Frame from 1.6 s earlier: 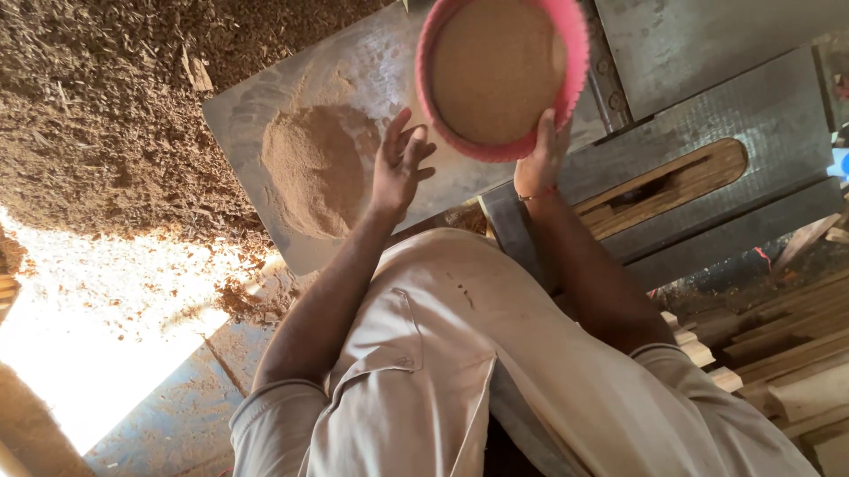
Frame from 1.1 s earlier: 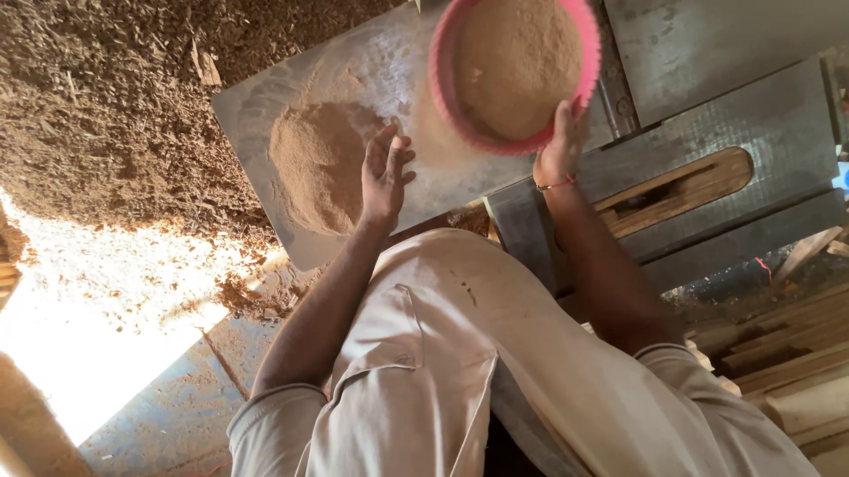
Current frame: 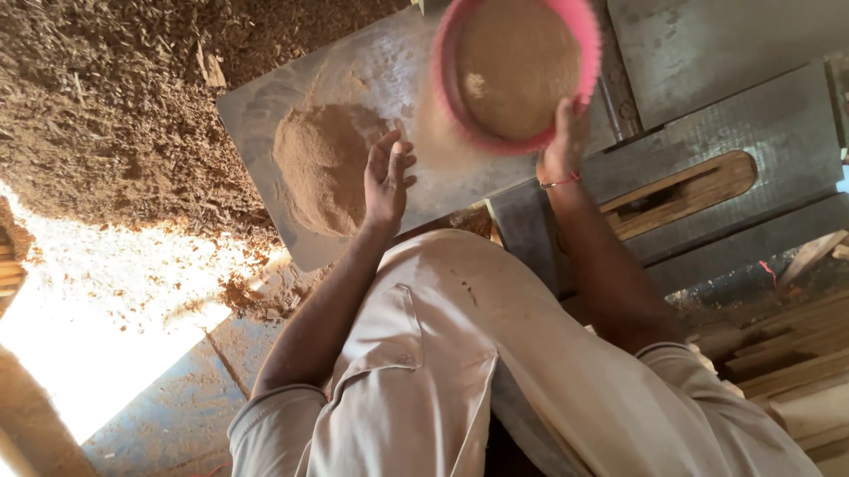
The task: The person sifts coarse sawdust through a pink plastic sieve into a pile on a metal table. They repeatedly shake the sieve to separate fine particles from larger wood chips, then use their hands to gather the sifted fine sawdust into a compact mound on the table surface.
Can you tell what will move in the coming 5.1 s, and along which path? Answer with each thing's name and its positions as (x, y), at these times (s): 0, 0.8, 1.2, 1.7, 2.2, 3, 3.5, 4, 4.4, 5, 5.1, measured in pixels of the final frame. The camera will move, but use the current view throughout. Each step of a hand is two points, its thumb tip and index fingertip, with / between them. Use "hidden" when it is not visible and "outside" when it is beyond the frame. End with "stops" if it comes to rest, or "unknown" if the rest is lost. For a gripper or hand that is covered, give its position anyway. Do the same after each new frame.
pink plastic sieve: (516, 64) (510, 72) (501, 82) (521, 70) (526, 65) (503, 79) (512, 75) (471, 121) (472, 94) (498, 77) (471, 96)
left hand: (397, 148)/(396, 135) (394, 150)/(393, 139) (398, 150)/(397, 138) (396, 151)/(396, 140) (397, 149)/(398, 138) (396, 149)/(396, 138) (400, 150)/(400, 138) (418, 157)/(414, 149) (441, 162)/(428, 148) (398, 154)/(398, 143) (395, 155)/(395, 145)
right hand: (562, 104)/(568, 85) (570, 99)/(576, 84) (570, 101)/(573, 85) (575, 99)/(582, 80) (570, 99)/(567, 92) (560, 105)/(563, 87) (561, 106)/(561, 93) (545, 115)/(535, 98) (516, 144)/(526, 120) (544, 115)/(546, 102) (539, 115)/(541, 102)

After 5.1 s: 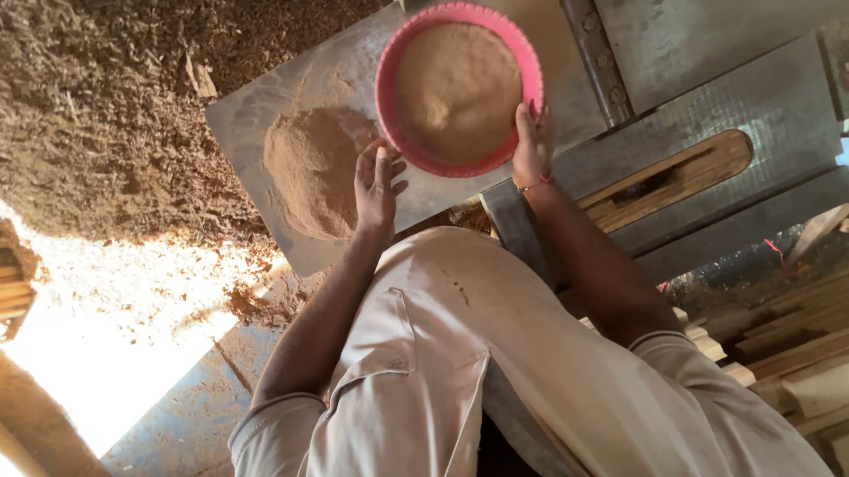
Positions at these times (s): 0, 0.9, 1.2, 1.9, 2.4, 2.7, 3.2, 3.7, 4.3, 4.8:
pink plastic sieve: (459, 90) (467, 90) (490, 69) (493, 64) (480, 70) (465, 85) (483, 65) (487, 63) (484, 69) (504, 55)
left hand: (383, 154)/(384, 143) (376, 149)/(380, 139) (377, 149)/(380, 139) (379, 152)/(382, 141) (377, 150)/(380, 140) (376, 149)/(379, 139) (376, 149)/(372, 135) (388, 162)/(372, 120) (385, 161)/(367, 118) (387, 162)/(376, 117)
right hand: (529, 106)/(531, 92) (540, 98)/(539, 86) (544, 96)/(546, 91) (541, 93)/(546, 84) (533, 92)/(535, 97) (537, 89)/(536, 87) (542, 89)/(541, 89) (531, 100)/(534, 84) stops

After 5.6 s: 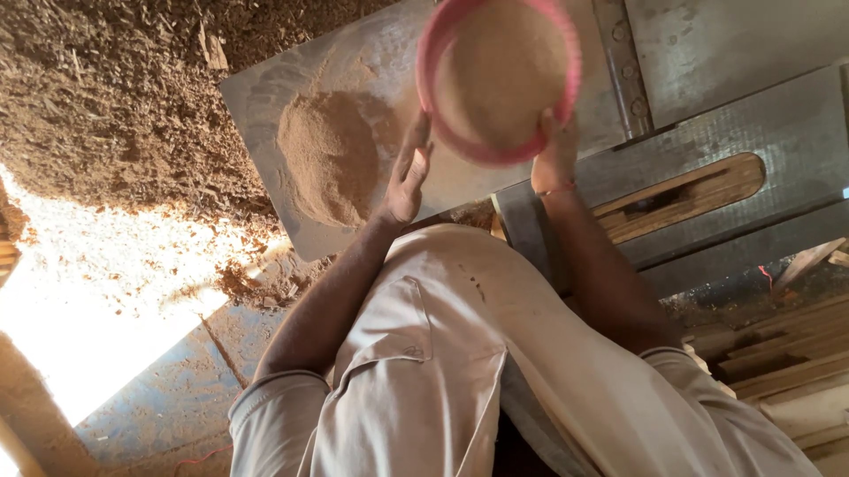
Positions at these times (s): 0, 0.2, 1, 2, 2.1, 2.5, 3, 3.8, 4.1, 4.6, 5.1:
pink plastic sieve: (499, 72) (494, 79) (532, 66) (544, 63) (507, 78) (530, 63) (490, 92) (512, 77) (514, 77) (523, 70) (551, 58)
left hand: (418, 155)/(414, 107) (418, 153)/(417, 107) (426, 153)/(419, 107) (433, 149)/(421, 104) (434, 151)/(426, 106) (442, 144)/(425, 108) (414, 132)/(417, 108) (401, 126)/(395, 107) stops
right hand: (555, 113)/(560, 96) (551, 115)/(558, 95) (563, 118)/(574, 92) (556, 124)/(566, 99) (557, 125)/(566, 99) (552, 125)/(565, 99) (552, 123)/(558, 85) (553, 122)/(562, 97) (568, 115)/(581, 95) (561, 114)/(573, 93) (567, 111)/(583, 91)

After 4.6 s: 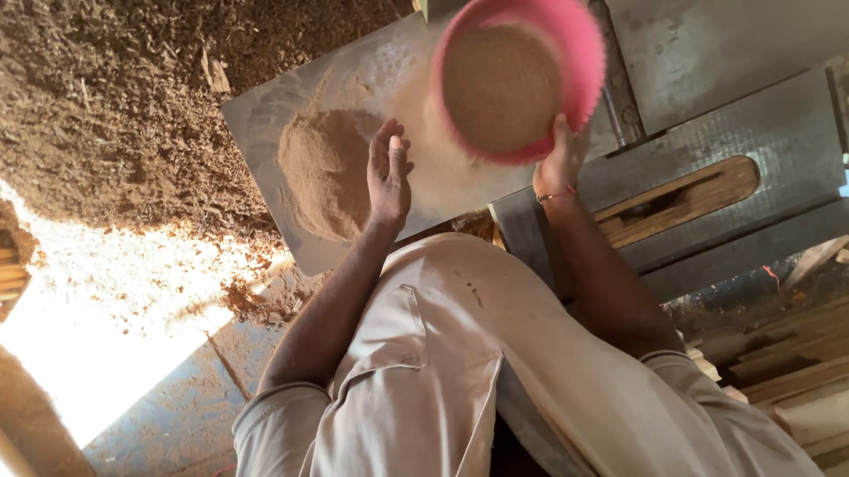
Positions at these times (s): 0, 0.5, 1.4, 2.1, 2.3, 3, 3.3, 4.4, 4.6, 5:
pink plastic sieve: (517, 76) (545, 63) (525, 65) (474, 90) (483, 111) (497, 85) (531, 64) (514, 70) (498, 80) (503, 72)
left hand: (398, 137)/(394, 119) (400, 136)/(396, 119) (404, 139)/(400, 122) (428, 147)/(400, 115) (413, 138)/(403, 114) (404, 134)/(396, 118) (401, 135)/(394, 119) (400, 138)/(395, 122) (404, 138)/(398, 122) (407, 139)/(402, 124)
right hand: (556, 118)/(568, 96) (563, 115)/(578, 94) (552, 117)/(565, 97) (541, 121)/(541, 98) (549, 119)/(545, 89) (558, 113)/(561, 96) (562, 115)/(567, 96) (561, 117)/(568, 102) (558, 115)/(562, 104) (553, 113)/(561, 97)

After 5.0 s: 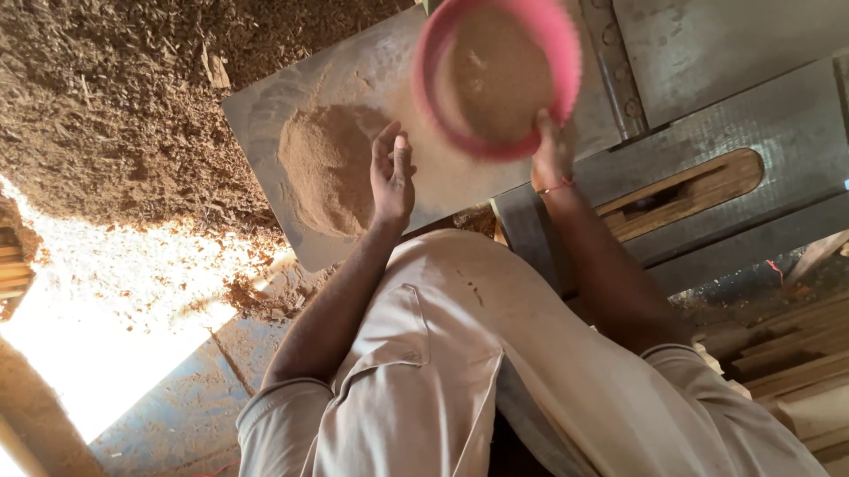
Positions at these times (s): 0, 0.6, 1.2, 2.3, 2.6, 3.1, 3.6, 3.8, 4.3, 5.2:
pink plastic sieve: (496, 72) (498, 74) (512, 70) (495, 74) (524, 59) (520, 61) (502, 71) (519, 63) (474, 87) (514, 68)
left hand: (401, 142)/(396, 127) (433, 154)/(404, 122) (398, 139)/(392, 119) (391, 141)/(389, 126) (391, 142)/(389, 127) (392, 143)/(390, 128) (394, 142)/(392, 127) (394, 141)/(391, 125) (424, 151)/(400, 118) (384, 139)/(388, 123)
right hand: (547, 112)/(555, 95) (528, 126)/(540, 102) (559, 108)/(568, 85) (552, 108)/(559, 90) (551, 109)/(559, 90) (552, 105)/(550, 103) (547, 112)/(554, 95) (551, 111)/(559, 93) (532, 127)/(541, 99) (549, 113)/(553, 100)

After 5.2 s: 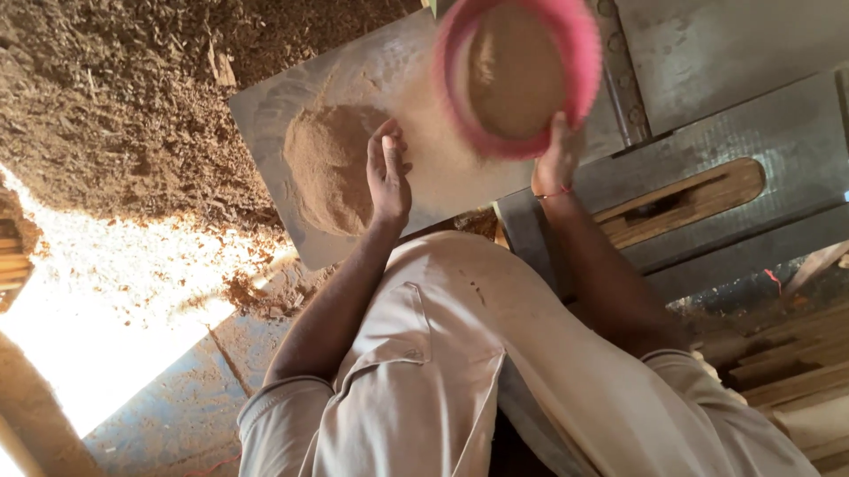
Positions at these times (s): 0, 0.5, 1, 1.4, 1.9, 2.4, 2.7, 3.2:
pink plastic sieve: (517, 69) (507, 70) (489, 80) (524, 62) (513, 68) (477, 91) (518, 71) (520, 66)
left hand: (387, 139)/(391, 123) (386, 144)/(390, 128) (385, 143)/(390, 126) (387, 141)/(391, 125) (394, 138)/(392, 120) (412, 147)/(401, 117) (400, 142)/(395, 121) (393, 144)/(392, 127)

